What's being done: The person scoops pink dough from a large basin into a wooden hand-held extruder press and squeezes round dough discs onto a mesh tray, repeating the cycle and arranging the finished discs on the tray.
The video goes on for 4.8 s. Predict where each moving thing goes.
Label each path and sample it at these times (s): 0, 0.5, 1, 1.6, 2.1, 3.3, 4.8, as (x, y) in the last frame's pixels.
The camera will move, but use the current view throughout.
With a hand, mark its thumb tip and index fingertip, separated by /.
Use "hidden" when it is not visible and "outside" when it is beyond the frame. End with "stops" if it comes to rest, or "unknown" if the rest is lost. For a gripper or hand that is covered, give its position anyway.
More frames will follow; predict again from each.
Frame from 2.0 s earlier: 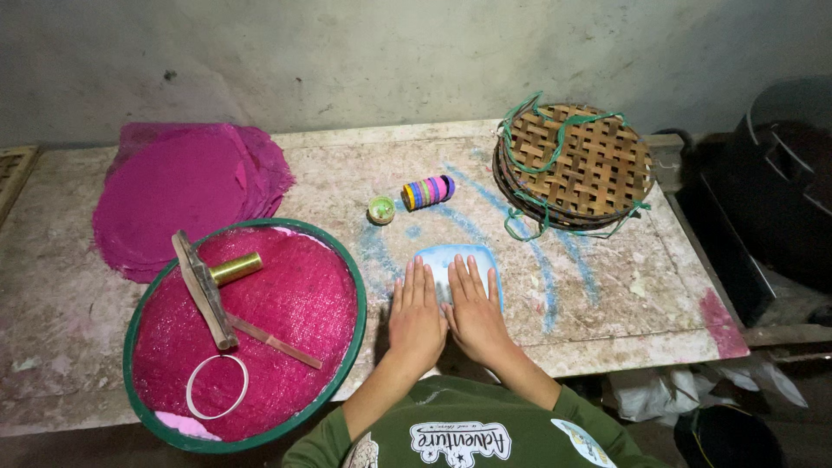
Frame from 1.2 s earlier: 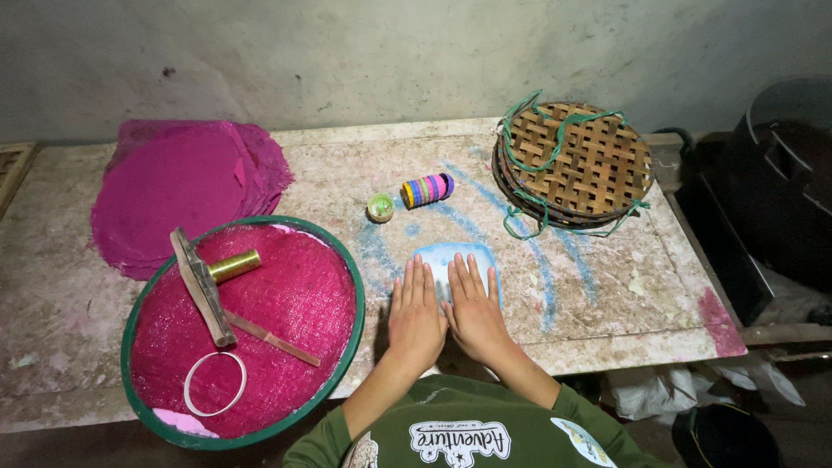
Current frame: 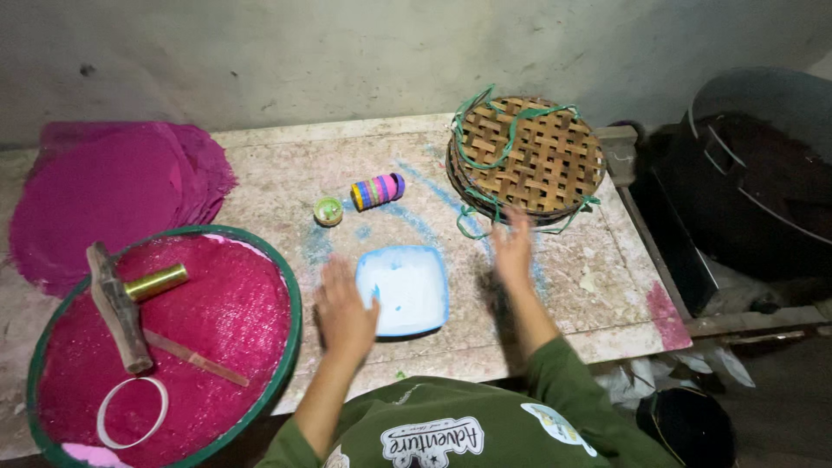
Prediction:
blue square plastic container: (403, 290) (415, 279) (436, 276) hidden hidden hidden hidden
woven bamboo tray with green strings: (530, 155) (530, 152) (533, 141) (496, 248) (455, 279) (448, 270) (448, 270)
round pink mesh sheet: (104, 202) (104, 202) (104, 202) (104, 202) (104, 202) (104, 202) (216, 159)
left hand: (373, 300)/(338, 260) (374, 307)/(374, 285) (397, 297)/(396, 276) (414, 334)/(429, 307) (280, 408)/(286, 400) (172, 341)/(178, 294) (189, 360)/(203, 330)
right hand: (490, 217)/(504, 194) (572, 186)/(576, 196) (567, 152)/(573, 157) (594, 206)/(581, 201) (500, 213)/(494, 209) (206, 193)/(206, 187) (272, 131)/(264, 114)

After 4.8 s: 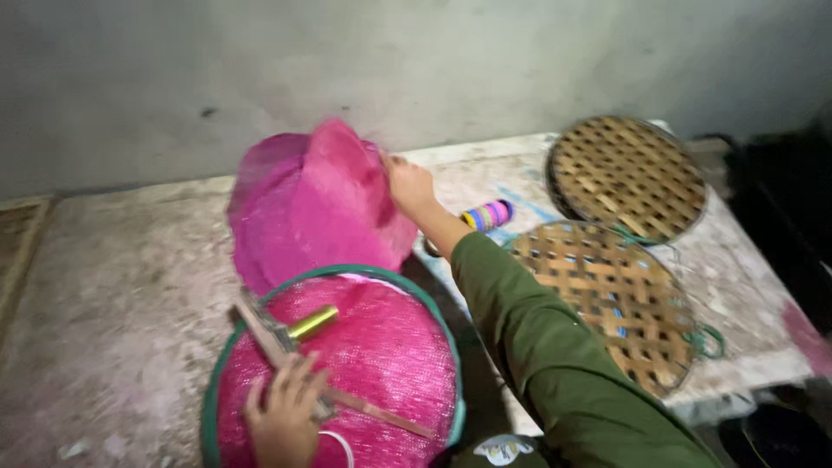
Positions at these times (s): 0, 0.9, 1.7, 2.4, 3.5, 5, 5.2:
round pink mesh sheet: (348, 195) (590, 288) stops
wooden press half with brass barrel: (279, 343) outside outside outside outside outside outside
wooden press half with white plunger: hidden hidden (576, 388) (236, 455) (222, 428) outside outside
thin wooden spatula: (377, 412) (377, 412) (377, 412) (377, 412) (558, 332) (301, 418) (261, 407)
white plastic ring: (328, 452) (328, 452) (328, 452) (328, 452) (572, 313) (556, 329) (556, 329)
left hand: (310, 400)/(322, 368) (662, 375)/(634, 375) (540, 467)/(526, 386) outside outside/(298, 452) outside outside
right hand: (386, 162)/(375, 145) (655, 238)/(661, 205) (629, 404)/(582, 346) (338, 338)/(311, 346) (555, 342)/(537, 313) (312, 410)/(298, 404) (274, 418)/(257, 399)

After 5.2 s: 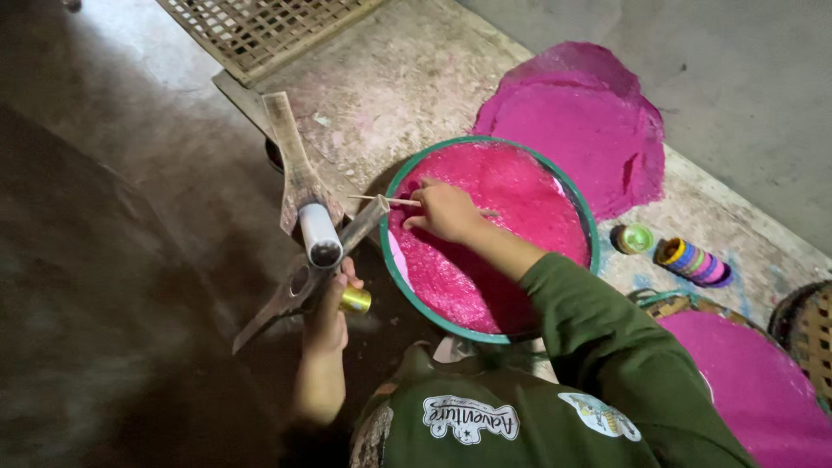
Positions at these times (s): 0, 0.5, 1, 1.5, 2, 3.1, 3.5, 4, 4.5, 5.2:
wooden press half with brass barrel: (306, 279) (289, 287) (284, 292) (295, 285) (337, 264) (334, 245) (326, 240) (345, 210) (462, 238) (426, 202)
wooden press half with white plunger: (311, 208) (289, 215) (289, 220) (302, 215) (352, 197) (332, 182) (322, 178) (340, 154) (504, 196) (440, 145)
thin wooden spatula: (422, 204) (421, 217) (427, 276) (589, 169) (533, 213) (485, 194) (480, 218) (525, 256) (554, 248) (527, 256)
dark red mesh cover: (491, 237) (491, 237) (486, 233) (526, 209) (532, 193) stops
left hand: (341, 279)/(346, 270) (325, 284)/(323, 270) (323, 290)/(327, 279) (332, 285)/(338, 274) (373, 268)/(379, 261) (366, 246)/(363, 244) (358, 241)/(356, 240) (372, 204)/(347, 188) (467, 242)/(473, 200) (446, 209)/(428, 167)
right hand: (407, 226)/(409, 206) (400, 233)/(404, 218) (429, 290)/(414, 284) (582, 180)/(566, 170) (526, 219)/(523, 198) (500, 210)/(496, 192) (481, 228)/(471, 210) (518, 266)/(497, 246) (529, 251)/(508, 241) (528, 271)/(512, 242)

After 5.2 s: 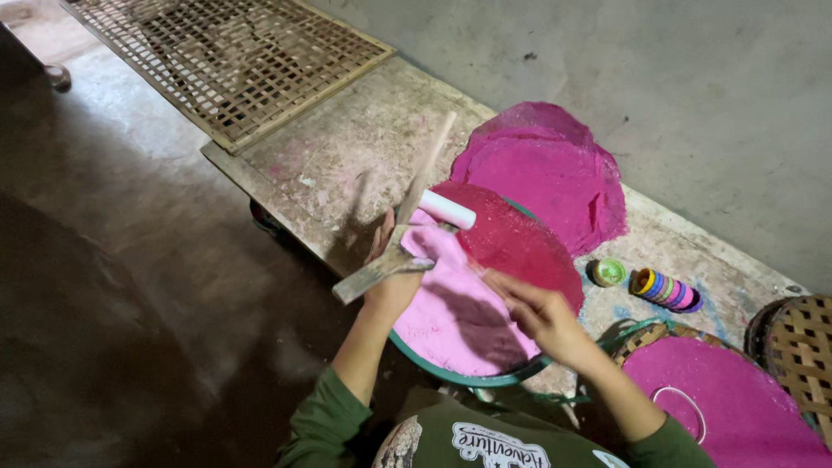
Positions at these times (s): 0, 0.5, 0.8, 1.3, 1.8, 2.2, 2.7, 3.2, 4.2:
wooden press half with brass barrel: (410, 250) (422, 265) (432, 274) (408, 279) (403, 275) (421, 281) (437, 278) (427, 268) (426, 239)
wooden press half with white plunger: (419, 196) (440, 207) (457, 225) (445, 227) (433, 222) (459, 227) (479, 229) (469, 215) (435, 174)
thin wooden spatula: (510, 294) (545, 277) (498, 260) (525, 264) (552, 259) (524, 277) (515, 277) (523, 260) (493, 298)
left hand: (429, 255)/(409, 216) (426, 251)/(416, 221) (447, 277)/(432, 229) (426, 286)/(412, 274) (430, 277)/(433, 246) (442, 268)/(437, 235) (454, 287)/(446, 232) (449, 271)/(446, 231) (441, 235)/(386, 192)
right hand: (512, 309)/(494, 282) (534, 280)/(527, 275) (497, 273)/(513, 270) (533, 274)/(507, 258) (541, 277)/(525, 265) (507, 288)/(497, 277) (475, 285)/(469, 272) (500, 272)/(483, 256) (483, 291)/(473, 259)

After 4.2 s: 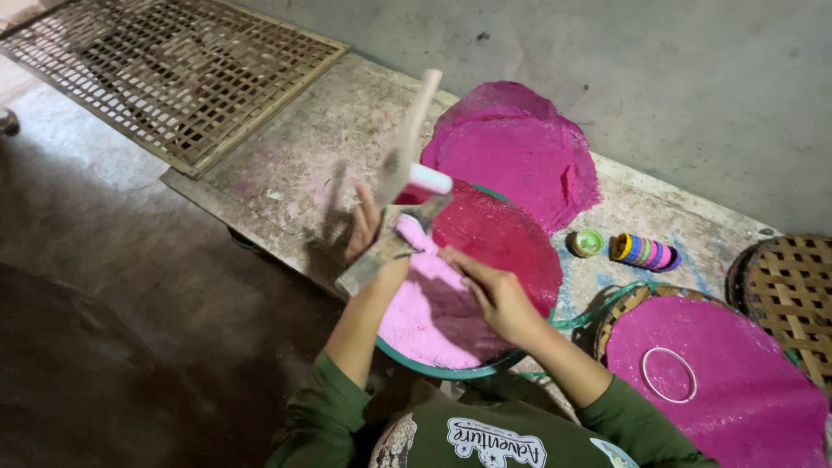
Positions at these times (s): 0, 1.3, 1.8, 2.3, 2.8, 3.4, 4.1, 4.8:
woven bamboo tray with green strings: (709, 377) (709, 377) (709, 377) (709, 377) (720, 402) (674, 390) (689, 394) (713, 397)
round pink mesh sheet: (715, 383) (715, 383) (715, 383) (715, 383) (715, 383) (678, 386) (690, 392) (714, 394)
wooden press half with brass barrel: (403, 235) (715, 400) outside outside outside outside outside (699, 447)
wooden press half with white plunger: (402, 169) outside outside outside outside outside outside (760, 427)
thin wooden spatula: (474, 286) (434, 296) stops
white plastic ring: (668, 374) hidden (657, 367) (691, 367) (768, 408) stops
left hand: (418, 229)/(355, 194) (751, 461)/(794, 431) (659, 441)/(677, 394) (645, 409)/(663, 360) (578, 403)/(586, 370) (524, 333)/(527, 317) (598, 355)/(588, 333) (614, 307)/(681, 289)
right hand: (465, 280)/(450, 250) outside/(830, 431) outside outside outside outside outside (795, 464)/outside

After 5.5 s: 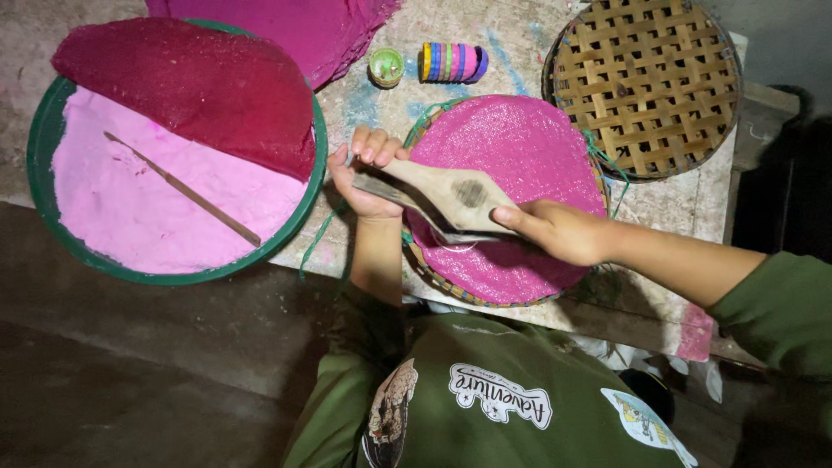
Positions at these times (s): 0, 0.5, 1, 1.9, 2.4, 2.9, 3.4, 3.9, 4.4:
wooden press half with brass barrel: (449, 221) (467, 203) (462, 218) (562, 173) (617, 224) (624, 223) (468, 195) (638, 206) (612, 223)
wooden press half with white plunger: (467, 196) (493, 184) (481, 194) (611, 182) (643, 230) (662, 231) (537, 184) (687, 223) (653, 235)
white plastic ring: (455, 230) (455, 230) (455, 230) (455, 230) (461, 179) (457, 171) (463, 177) (468, 182) (453, 201)
left hand: (342, 149)/(356, 155) (378, 129)/(391, 136) (364, 138)/(383, 144) (449, 226)/(435, 157) (453, 208)/(433, 122) (406, 198)/(385, 164) (504, 230)/(527, 187) (459, 206)/(461, 195) (433, 198)/(440, 172)
right hand: (502, 213)/(514, 244) (522, 203)/(528, 213) (509, 209)/(522, 241) (629, 233)/(565, 233) (646, 257)/(578, 270) (672, 274)/(597, 263) (558, 258)/(572, 182) (660, 280)/(612, 244) (635, 287)/(588, 261)

